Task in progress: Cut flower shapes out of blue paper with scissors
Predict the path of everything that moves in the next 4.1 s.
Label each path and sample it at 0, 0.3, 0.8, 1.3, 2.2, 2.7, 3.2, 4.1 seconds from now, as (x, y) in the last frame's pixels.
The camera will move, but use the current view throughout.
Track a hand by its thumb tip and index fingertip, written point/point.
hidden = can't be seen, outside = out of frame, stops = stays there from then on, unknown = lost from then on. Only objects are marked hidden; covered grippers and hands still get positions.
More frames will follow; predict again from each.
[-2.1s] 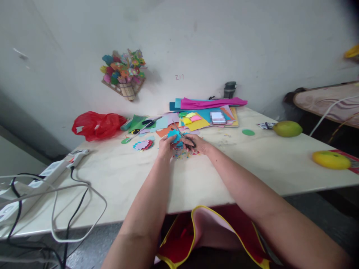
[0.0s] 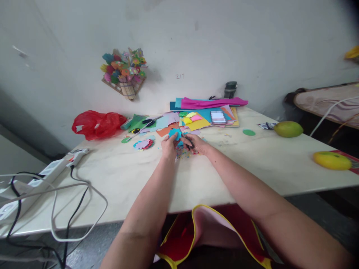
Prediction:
black-handled scissors: (187, 141) (187, 141) (188, 139) (190, 131) (189, 131) (188, 132) (187, 132) (192, 130)
right hand: (179, 139)/(184, 143) (178, 140)/(183, 143) (179, 140)/(184, 141) (184, 137)/(186, 131) (184, 138)/(186, 132) (183, 139)/(185, 133) (182, 140)/(184, 133) (185, 136)/(187, 130)

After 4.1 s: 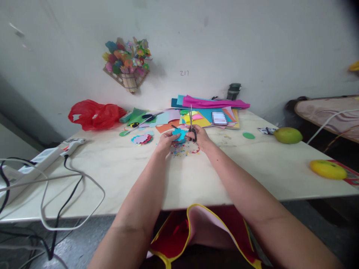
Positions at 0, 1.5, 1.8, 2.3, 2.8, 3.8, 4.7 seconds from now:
black-handled scissors: (192, 129) (190, 130) (187, 136) (186, 138) (186, 138) (186, 139) (190, 130)
right hand: (185, 134)/(188, 128) (181, 134)/(185, 131) (180, 134)/(183, 138) (178, 137)/(181, 140) (177, 138)/(181, 140) (177, 138)/(181, 140) (182, 134)/(186, 130)

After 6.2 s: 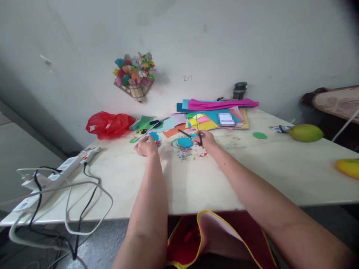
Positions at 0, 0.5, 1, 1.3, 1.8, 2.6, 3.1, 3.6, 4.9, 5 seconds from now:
black-handled scissors: (199, 134) (202, 135) (211, 128) (211, 130) (208, 132) (204, 138) (202, 141) (202, 145) (202, 148) (202, 148)
bright blue paper flower: (154, 137) (152, 142) (149, 146) stops
bright blue paper circle: (185, 142) (185, 142) (185, 142) (186, 142) (186, 141) (184, 135) (178, 131) (184, 134) (187, 136) (188, 137)
pale blue flower template: (195, 140) (198, 136) (209, 143) (209, 143) (209, 143) hidden hidden hidden hidden hidden
left hand: (150, 137)/(150, 137) (154, 135)/(154, 134) (185, 144)/(180, 139) (185, 146)/(181, 141) (182, 145)/(182, 145) (182, 138)/(178, 140) (176, 135)/(172, 135) (182, 137)/(179, 135) (184, 138)/(182, 139) (185, 138)/(184, 139)
right hand: (191, 138)/(196, 134) (194, 134)/(196, 133) (206, 129)/(209, 128) (205, 132)/(207, 131) (205, 135)/(209, 131) (203, 140)/(204, 138) (203, 144)/(206, 144) (205, 140)/(205, 140) (194, 137)/(193, 138) (193, 138)/(192, 139)

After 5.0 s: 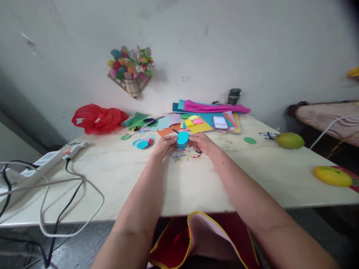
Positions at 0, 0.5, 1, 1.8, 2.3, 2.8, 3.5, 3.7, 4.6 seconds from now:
left hand: (179, 139)/(178, 139) (178, 138)/(175, 136) (175, 142)/(171, 140) (178, 145)/(175, 134) (181, 149)/(176, 136) (171, 143)/(164, 134) (145, 139)/(143, 138) (143, 139)/(144, 141) (132, 128)/(140, 130)

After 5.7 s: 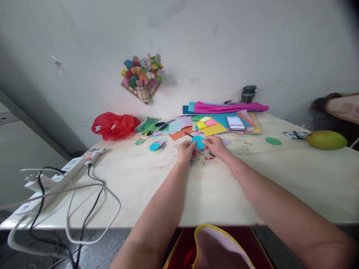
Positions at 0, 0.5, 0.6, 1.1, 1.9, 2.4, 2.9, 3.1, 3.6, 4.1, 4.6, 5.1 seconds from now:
black-handled scissors: (211, 153) (211, 153) (211, 153) (211, 153) (220, 142) (226, 141) hidden hidden hidden hidden (230, 141) (230, 141)
pale blue flower template: hidden hidden hidden hidden hidden (219, 148) (219, 148) (219, 148) (218, 148) (208, 135) (200, 139) (201, 140)
left hand: (199, 140)/(194, 146) (194, 139)/(191, 142) (194, 139)/(191, 142) (194, 139)/(194, 142) (192, 140)/(192, 140) (195, 140)/(194, 143) (196, 140)/(194, 144) (197, 140)/(194, 144) (196, 140)/(195, 143) (195, 141)/(195, 143) (199, 142)/(197, 145) (198, 143)/(199, 145)
right hand: (200, 140)/(205, 145) (213, 131)/(214, 136) (219, 132)/(219, 134) (218, 148)/(221, 148) (224, 143)/(224, 144) (230, 139)/(228, 140) (223, 148)/(212, 146) (223, 148)/(213, 147) (221, 145)/(215, 146) (208, 135)/(213, 139) (202, 139)/(206, 142) (200, 140)/(205, 143)

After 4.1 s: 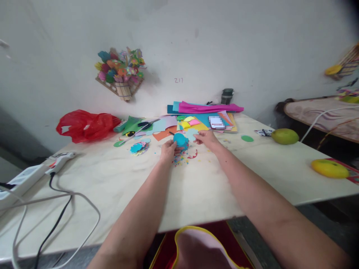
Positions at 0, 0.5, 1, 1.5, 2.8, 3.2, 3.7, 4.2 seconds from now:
pale blue flower template: (191, 134) (184, 139) (184, 140) stops
right hand: (191, 135)/(196, 139) (185, 139)/(189, 141) (184, 140)/(188, 143) (183, 140)/(184, 137) (184, 139)/(189, 143) (184, 140)/(188, 144) (186, 135)/(187, 142) (182, 141)/(187, 144)

